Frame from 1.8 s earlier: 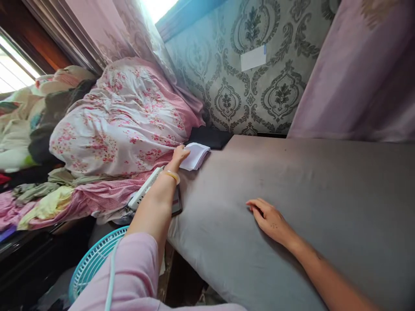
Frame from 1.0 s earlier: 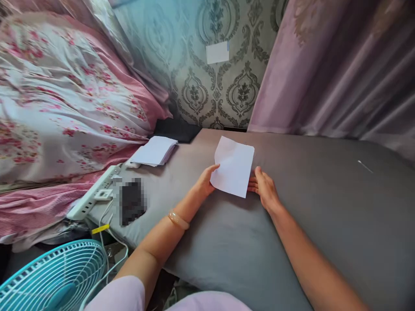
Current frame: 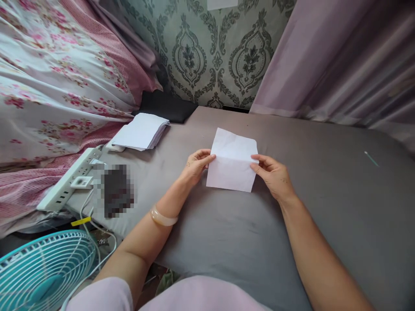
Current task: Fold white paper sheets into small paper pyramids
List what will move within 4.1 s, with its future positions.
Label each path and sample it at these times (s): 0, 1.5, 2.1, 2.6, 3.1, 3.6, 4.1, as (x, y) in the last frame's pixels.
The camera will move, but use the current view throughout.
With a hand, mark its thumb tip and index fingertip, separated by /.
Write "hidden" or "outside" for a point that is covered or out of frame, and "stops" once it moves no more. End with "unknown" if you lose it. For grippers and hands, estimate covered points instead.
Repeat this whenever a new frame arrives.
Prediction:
white paper sheet: (232, 161) (238, 172) stops
left hand: (217, 155)/(214, 153) (229, 179)/(223, 186) (230, 179)/(237, 169) (230, 181)/(228, 164) (234, 182)/(239, 176) (252, 185)/(244, 174) (251, 185)/(246, 171)
right hand: (251, 164)/(251, 157) (255, 187)/(249, 193) (240, 180)/(234, 172) (247, 177)/(251, 172) (259, 171)/(258, 172) (257, 171)/(256, 170) (253, 171)/(252, 165)

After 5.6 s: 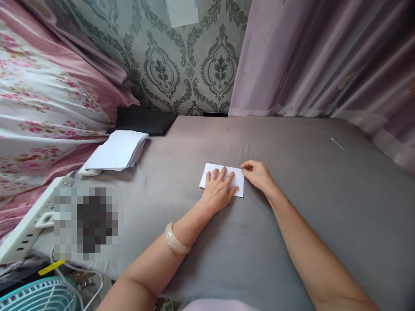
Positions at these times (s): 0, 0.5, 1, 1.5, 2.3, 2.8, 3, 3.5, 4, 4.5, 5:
white paper sheet: (222, 180) (220, 178) (224, 178) (224, 179) (240, 198) stops
left hand: (237, 187)/(233, 173) (234, 188)/(231, 172) (223, 186)/(223, 171) (211, 179)/(211, 165) (233, 198)/(231, 188) (233, 204)/(232, 182) (221, 200)/(230, 193) (221, 200)/(230, 199) (217, 206)/(229, 204) (229, 226)/(232, 200) (233, 221)/(230, 195)
right hand: (243, 170)/(240, 169) (232, 171)/(225, 166) (220, 181)/(221, 168) (218, 185)/(219, 170) (247, 186)/(246, 186) (243, 196)/(238, 181) (251, 200)/(240, 193) (264, 201)/(245, 194) (268, 208)/(250, 199) (260, 220)/(249, 202) (261, 204)/(249, 197)

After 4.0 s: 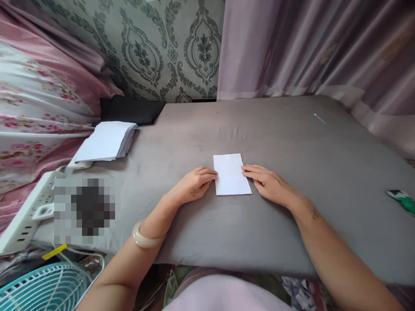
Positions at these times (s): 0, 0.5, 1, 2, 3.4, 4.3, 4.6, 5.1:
white paper sheet: (231, 175) (230, 175) (231, 173) (231, 165) stops
left hand: (209, 183)/(220, 181) (220, 198)/(222, 176) (223, 193)/(220, 173) (218, 168)/(215, 174) (217, 171)/(214, 175) (217, 178)/(224, 164) (211, 164)/(215, 162) (218, 166)/(216, 165)
right hand: (256, 180)/(239, 175) (249, 191)/(239, 177) (249, 177)/(238, 173) (242, 169)/(247, 175) (241, 171)/(247, 176) (232, 169)/(233, 166) (229, 171)/(234, 165) (232, 168)/(234, 156)

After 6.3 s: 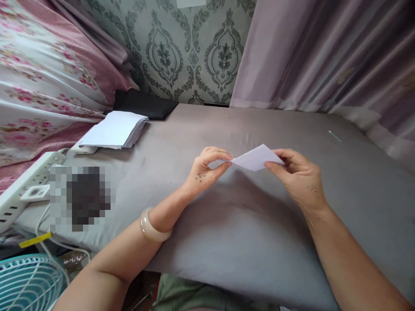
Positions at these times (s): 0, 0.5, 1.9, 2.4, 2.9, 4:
white paper sheet: (252, 159) (233, 171) (230, 165) stops
left hand: (232, 163)/(232, 163) (217, 174)/(222, 178) (224, 174)/(221, 178) (220, 175)/(219, 175) (219, 175)/(220, 175) (220, 177)/(235, 173)
right hand: (267, 163)/(270, 155) (252, 181)/(243, 182) (243, 174)/(249, 179) (243, 174)/(249, 180) (244, 173)/(249, 180) (241, 181)/(234, 175)

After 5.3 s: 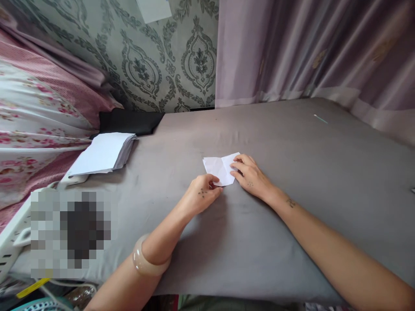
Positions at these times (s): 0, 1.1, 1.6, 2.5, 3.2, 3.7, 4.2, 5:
white paper sheet: (221, 169) (228, 167) (229, 167) (229, 167) (229, 166) (227, 166) (224, 167) (228, 168)
left hand: (220, 188)/(220, 183) (224, 173)/(222, 175) (224, 170)/(222, 172) (224, 168)/(215, 175) (219, 167)/(219, 165) (219, 168)/(216, 163) (213, 167)/(204, 158) (223, 174)/(226, 177)
right hand: (233, 171)/(228, 169) (247, 186)/(231, 185) (250, 185)/(231, 185) (249, 185)/(231, 185) (249, 186)/(228, 185) (246, 182)/(229, 185) (244, 180)/(230, 184) (231, 188)/(226, 189)

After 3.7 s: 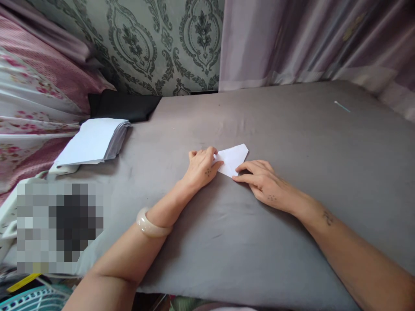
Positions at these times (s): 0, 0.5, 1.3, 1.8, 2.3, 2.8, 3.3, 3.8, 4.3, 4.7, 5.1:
left hand: (221, 162)/(217, 156) (214, 160)/(204, 150) (225, 170)/(228, 173) (229, 172)/(231, 169) (233, 178)/(229, 174) (232, 178)/(230, 173) (232, 178)/(226, 174) (214, 162)/(220, 151) (214, 158)/(218, 159) (212, 161)/(217, 161) (207, 164)/(215, 164)
right hand: (250, 179)/(231, 182) (248, 177)/(232, 180) (234, 186)/(227, 186) (233, 188)/(226, 186) (246, 169)/(240, 171) (234, 161)/(231, 149) (233, 162)/(232, 156) (232, 164)/(226, 162) (241, 160)/(234, 162) (250, 163)/(236, 163) (253, 165)/(237, 164)

